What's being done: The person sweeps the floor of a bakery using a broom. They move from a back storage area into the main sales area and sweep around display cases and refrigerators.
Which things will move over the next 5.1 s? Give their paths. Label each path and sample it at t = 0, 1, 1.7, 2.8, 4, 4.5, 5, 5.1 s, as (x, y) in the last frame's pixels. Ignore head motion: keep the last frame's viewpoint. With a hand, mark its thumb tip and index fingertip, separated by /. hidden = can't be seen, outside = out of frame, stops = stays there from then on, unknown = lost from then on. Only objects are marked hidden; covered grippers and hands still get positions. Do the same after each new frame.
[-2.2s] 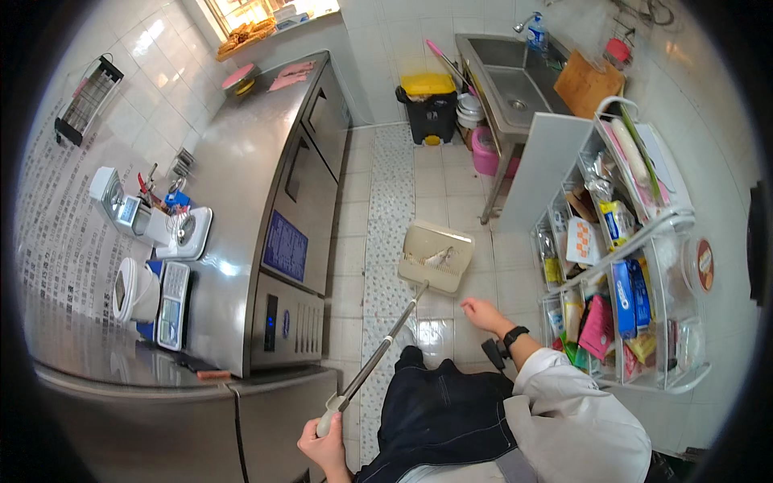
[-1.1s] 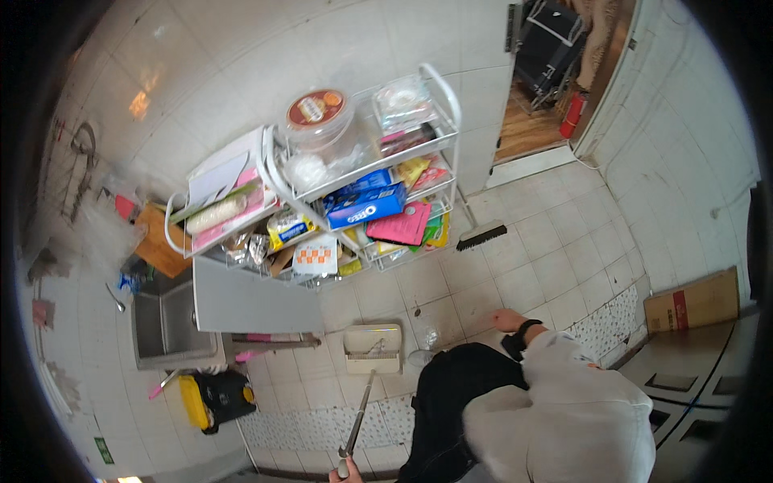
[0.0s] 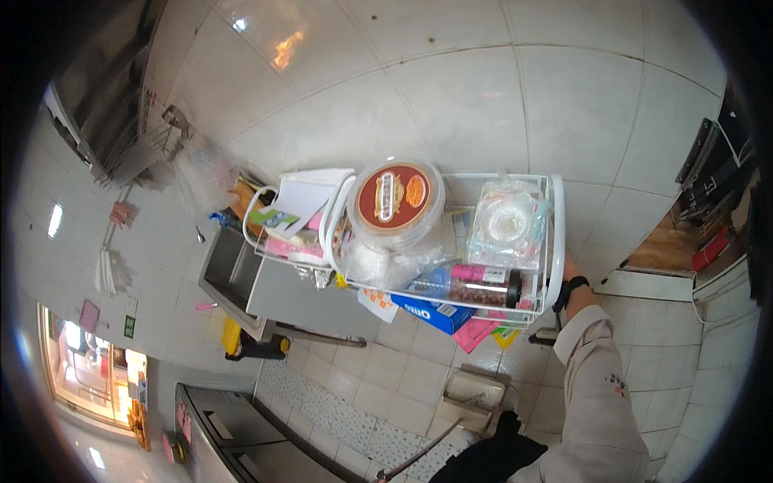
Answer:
beige long-handled dustpan: (471, 402) (548, 413) (623, 353) hidden hidden hidden hidden hidden
broom with black bristles: (546, 337) (606, 418) (680, 384) (671, 201) (606, 119) (575, 110) (554, 109) (549, 107)
left hand: (380, 482)/outside (464, 438)/(443, 436) (562, 368)/(552, 360) (658, 236)/(656, 242) (631, 184)/(634, 191) (614, 175)/(618, 182) (510, 115)/(510, 116) (502, 115)/(503, 116)
right hand: (546, 233)/(536, 237) outside (707, 419)/(706, 416) (723, 188)/(721, 189) (629, 80)/(629, 82) (585, 75)/(588, 75) (544, 67)/(548, 66) (530, 64)/(534, 62)

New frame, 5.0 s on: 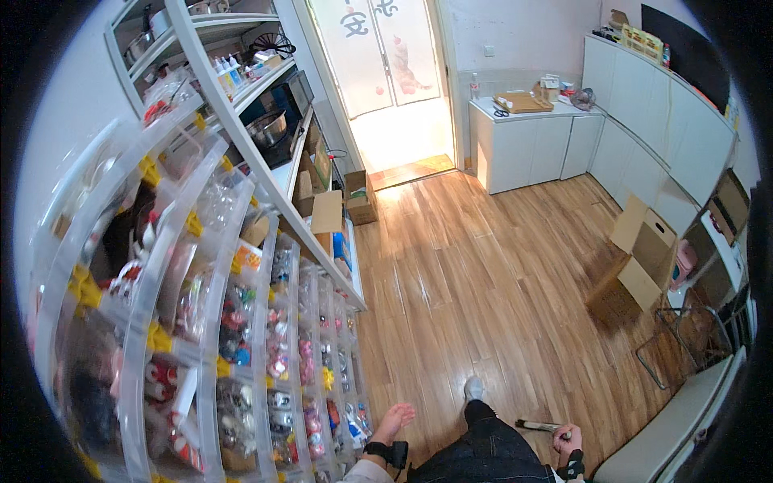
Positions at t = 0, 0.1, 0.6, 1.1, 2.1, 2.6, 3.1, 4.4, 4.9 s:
broom with black bristles: (541, 426) (539, 415) (476, 240) (439, 154) (392, 96) (400, 71) (421, 85) (337, 101) (307, 118)
white curtain panel with blue characters: (359, 51) (359, 51) (359, 51) (359, 51) (357, 29) (341, 56) hidden hidden hidden
white curtain panel with cat print: (411, 46) (411, 46) (411, 46) (411, 46) (411, 46) (433, 56) hidden hidden hidden
left hand: (402, 407)/(409, 406) (397, 397)/(403, 396) (365, 325)/(370, 324) (378, 166)/(381, 167) (378, 83)/(379, 82) (340, 78)/(335, 78) (353, 87)/(354, 87) (317, 110)/(317, 112) (309, 129)/(311, 129)
right hand: (567, 423)/(570, 429) (565, 399)/(569, 405) (493, 240)/(497, 242) (468, 168)/(463, 167) (403, 99)/(403, 101) (417, 62)/(414, 64) (416, 94)/(417, 94) (352, 88)/(351, 88) (313, 107)/(314, 107)

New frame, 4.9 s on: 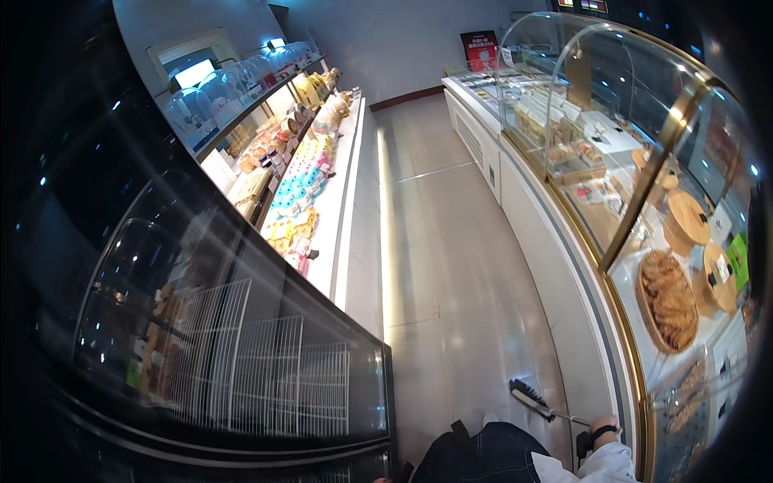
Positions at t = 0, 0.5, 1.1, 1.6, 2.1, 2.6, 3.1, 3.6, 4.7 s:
broom with black bristles: (550, 412) (532, 296) (478, 236) (446, 159) (421, 110) (405, 94) (401, 80) (418, 71) (478, 69)
left hand: (398, 462)/(400, 465) (395, 370)/(396, 372) (384, 240)/(385, 245) (372, 201)/(374, 205) (367, 152)/(369, 155) (372, 113)/(372, 114) (407, 68)/(412, 66) (410, 61)/(413, 60) (447, 57)/(448, 57)
right hand: (593, 427)/(596, 425) (571, 278)/(576, 275) (507, 256)/(515, 261) (468, 146)/(471, 147) (437, 106)/(439, 108) (422, 93)/(425, 93) (410, 78)/(411, 80) (428, 72)/(429, 72) (475, 73)/(474, 75)

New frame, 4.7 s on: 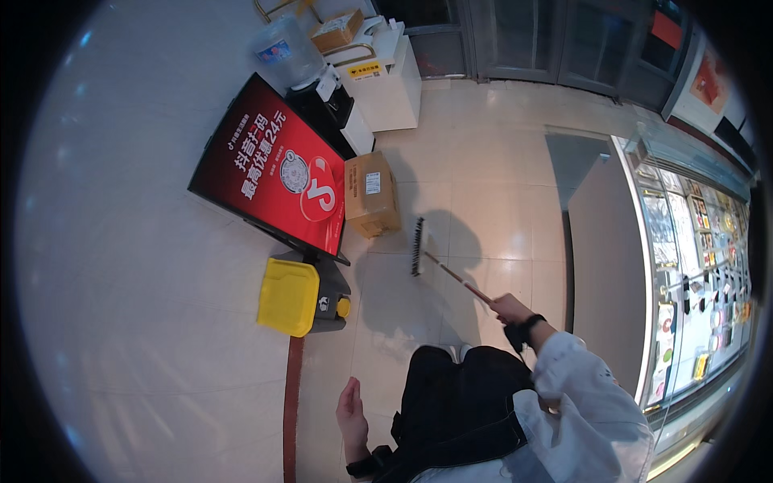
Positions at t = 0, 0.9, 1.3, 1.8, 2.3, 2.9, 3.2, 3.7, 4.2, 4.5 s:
broom with black bristles: (443, 268) (433, 147) (447, 149) (467, 117) (411, 114) (498, 99) (444, 75) (493, 100) (502, 59) (512, 64)
left hand: (360, 393)/(357, 382) (328, 188)/(330, 186) (343, 143)/(345, 142) (356, 106)/(360, 107) (344, 90)/(347, 91) (382, 45)/(384, 46) (398, 35)/(400, 36) (408, 25)/(410, 27) (427, 22)/(430, 24) (443, 11)/(443, 15)
right hand: (493, 305)/(495, 314) (469, 180)/(471, 186) (490, 175)/(493, 176) (492, 146)/(492, 151) (439, 129)/(442, 132) (504, 120)/(504, 124) (457, 94)/(459, 98) (486, 112)/(486, 117) (490, 73)/(489, 77) (507, 77)/(506, 81)

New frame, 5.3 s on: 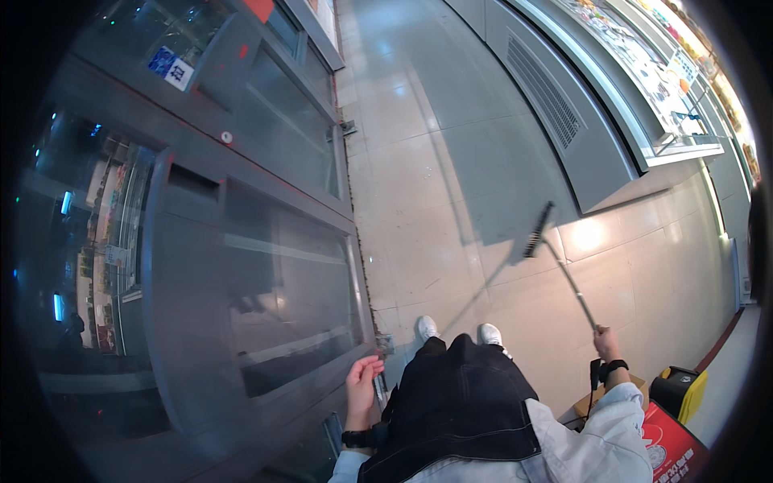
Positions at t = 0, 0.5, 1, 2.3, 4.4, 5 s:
broom with black bristles: (560, 264) (404, 276) (573, 277) (592, 272) (484, 132) (557, 175)
left hand: (369, 363)/(375, 357) (325, 363)/(331, 357) (375, 321)/(382, 318) (405, 312)/(411, 311) (421, 182)/(425, 185) (416, 149)/(420, 151)
right hand: (596, 331)/(594, 333) (454, 293)/(456, 293) (589, 334)/(589, 336) (608, 351)/(608, 351) (510, 160)/(507, 165) (575, 220)/(572, 228)

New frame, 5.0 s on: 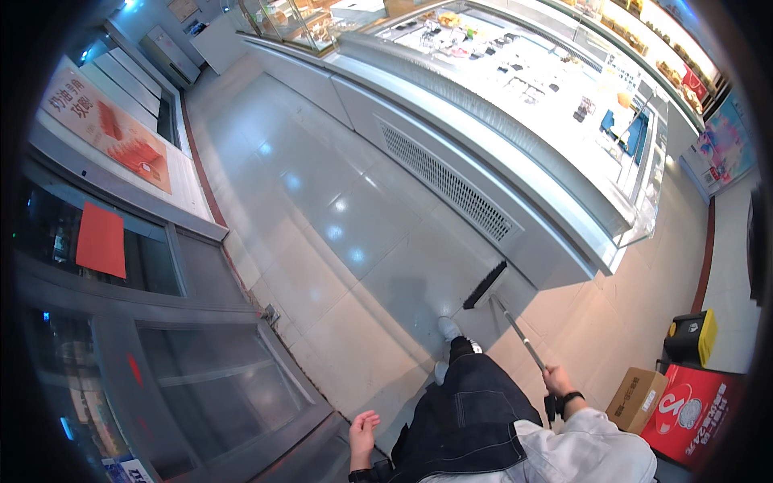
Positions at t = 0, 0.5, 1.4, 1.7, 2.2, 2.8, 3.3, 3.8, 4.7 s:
broom with black bristles: (510, 320) (415, 211) (531, 350) (504, 342) (404, 286) (499, 303) (412, 295) (517, 316) (430, 269)
left hand: (367, 419)/(371, 414) (366, 420)/(368, 415) (349, 364)/(355, 362) (343, 375)/(349, 371) (308, 388)/(314, 384) (326, 329)/(332, 327) (315, 303)/(322, 303) (308, 305)/(315, 305) (328, 327)/(333, 326)
right hand: (544, 370)/(542, 373) (443, 241)/(444, 244) (539, 409)/(539, 411) (525, 414)/(524, 415) (446, 317)/(447, 320) (520, 378)/(520, 380) (464, 340)/(468, 343) (528, 374)/(530, 377) (478, 301)/(479, 299)

